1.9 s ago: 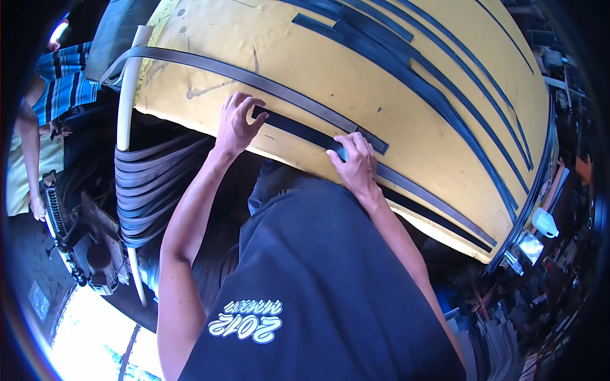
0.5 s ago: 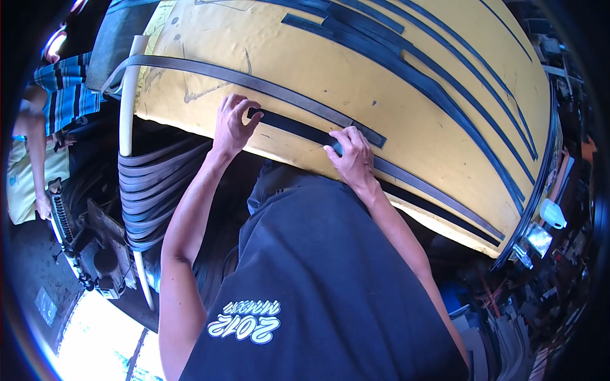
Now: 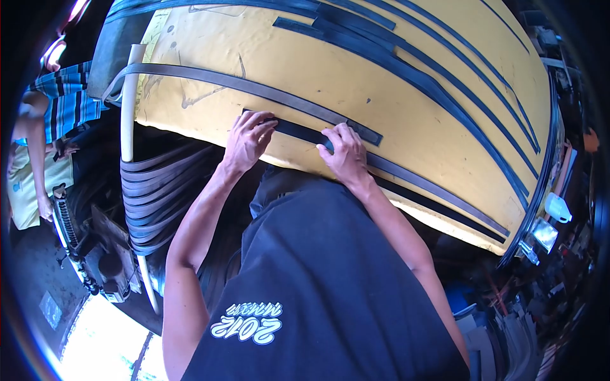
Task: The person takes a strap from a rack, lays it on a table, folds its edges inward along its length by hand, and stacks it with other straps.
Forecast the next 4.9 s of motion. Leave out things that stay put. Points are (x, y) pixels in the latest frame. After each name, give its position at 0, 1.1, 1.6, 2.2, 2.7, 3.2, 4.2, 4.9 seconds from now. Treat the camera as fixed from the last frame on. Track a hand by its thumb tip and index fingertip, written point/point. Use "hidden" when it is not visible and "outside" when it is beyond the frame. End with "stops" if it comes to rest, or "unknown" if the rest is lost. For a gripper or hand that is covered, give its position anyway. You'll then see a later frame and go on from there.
long black strap: (405, 192) (399, 183) stops
left hand: (269, 131)/(274, 122) (292, 144)/(296, 134) (292, 145)/(296, 136) (296, 145)/(301, 137) (305, 151)/(312, 142) (310, 149)/(314, 143) (319, 153)/(321, 146) (320, 152)/(323, 145)
right hand: (321, 147)/(326, 134) (327, 152)/(331, 137) (328, 152)/(331, 138) (328, 152)/(330, 136) (338, 157)/(341, 141) (359, 164)/(362, 150) stops

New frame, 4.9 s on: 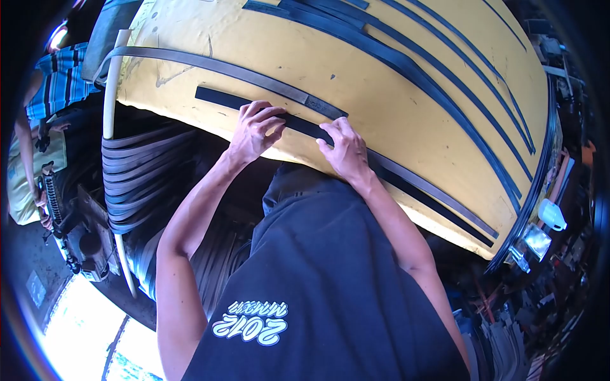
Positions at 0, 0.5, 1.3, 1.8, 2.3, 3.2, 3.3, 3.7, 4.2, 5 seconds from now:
long black strap: (368, 164) (368, 166) (375, 161) (381, 166) (380, 164) (383, 165) (383, 165) (384, 166) stops
left hand: (280, 129)/(282, 121) (288, 133)/(293, 126) (301, 139)/(306, 132) stops
right hand: (320, 140)/(324, 126) (321, 141)/(324, 127) (355, 156)/(360, 142) (357, 158)/(360, 143) unknown

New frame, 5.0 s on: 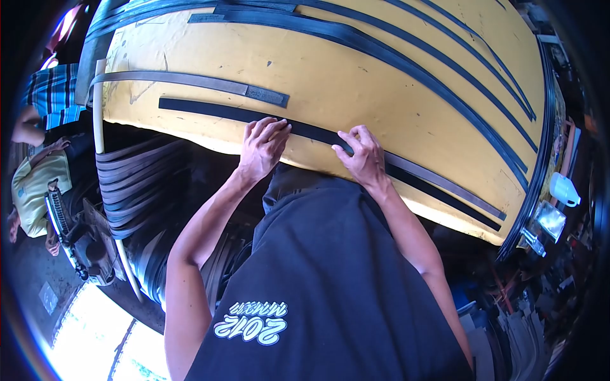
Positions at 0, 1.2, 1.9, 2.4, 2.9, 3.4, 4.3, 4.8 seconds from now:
left hand: (285, 139)/(290, 126) (293, 136)/(292, 126) (296, 136)/(294, 126) (301, 140)/(303, 129) (302, 141)/(306, 131) stops
right hand: (336, 149)/(341, 134) (336, 148)/(342, 135) (337, 148)/(342, 135) (330, 146)/(334, 133) (346, 151)/(351, 137) (359, 156)/(365, 143) stops

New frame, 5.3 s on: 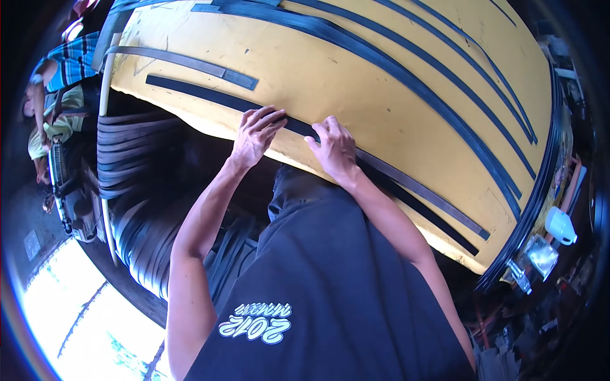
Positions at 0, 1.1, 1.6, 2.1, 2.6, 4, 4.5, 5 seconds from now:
left hand: (276, 131)/(285, 120) (284, 123)/(283, 114) (285, 124)/(287, 115) (295, 136)/(299, 123) stops
right hand: (309, 140)/(317, 131) (336, 153)/(342, 140) (336, 152)/(343, 139) (325, 148)/(331, 134) (323, 148)/(330, 135) (331, 149)/(337, 137) unknown

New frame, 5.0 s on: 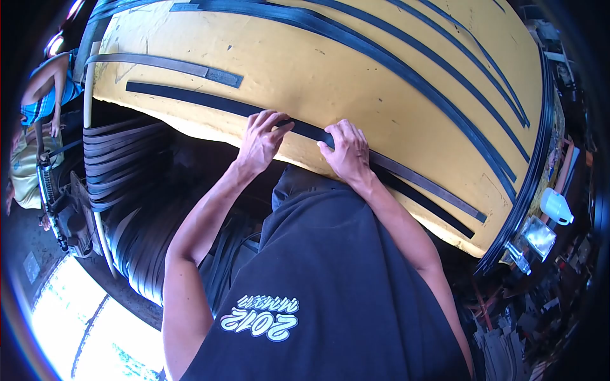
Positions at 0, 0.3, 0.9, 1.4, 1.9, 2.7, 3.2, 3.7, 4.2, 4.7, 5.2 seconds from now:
long black strap: (294, 126) (294, 125) (303, 129) (308, 130) (310, 131) (312, 132) (313, 133) (313, 132) (321, 134) (343, 143) (339, 141)
left hand: (283, 138)/(293, 125) (299, 152)/(308, 134) (307, 142)/(311, 134) (308, 141)/(312, 134) (308, 141)/(312, 134) (307, 140)/(312, 134) (307, 141)/(313, 134) (326, 148)/(330, 141) (345, 156)/(352, 149) (349, 155)/(353, 150) (356, 160)/(362, 155)
right hand: (322, 144)/(329, 132) (327, 145)/(334, 132) (360, 159)/(365, 146) (362, 162)/(368, 149) (364, 162)/(371, 150) (365, 162)/(371, 150) (365, 161)/(371, 150) (364, 161)/(370, 150) (366, 162)/(372, 149) (398, 177)/(402, 164) (396, 175)/(401, 164)

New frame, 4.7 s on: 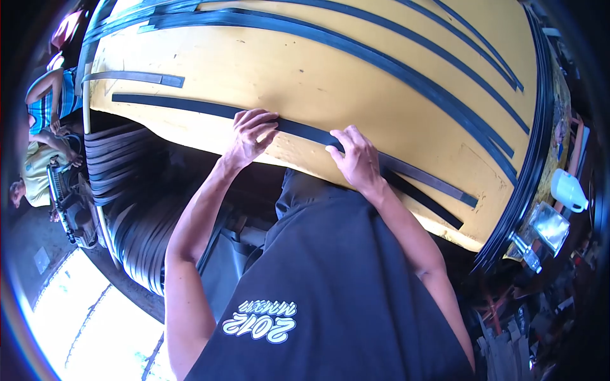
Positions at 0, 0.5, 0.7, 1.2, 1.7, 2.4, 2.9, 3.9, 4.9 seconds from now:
long black strap: (261, 119) (258, 118) (255, 119) (252, 118) (250, 118) (272, 123) (277, 125) (279, 126) (283, 127)
left hand: (275, 131)/(276, 125) (283, 136)/(287, 130) (282, 136)/(287, 130) (283, 135)/(287, 130) (300, 144)/(307, 137) (311, 144)/(316, 138) (318, 145)/(324, 140) (322, 147)/(329, 141) (349, 160)/(357, 154)
right hand: (331, 148)/(334, 134) (331, 147)/(334, 134) (331, 148)/(335, 134) (332, 147)/(335, 134) (330, 148)/(333, 134) (371, 164)/(376, 150) stops

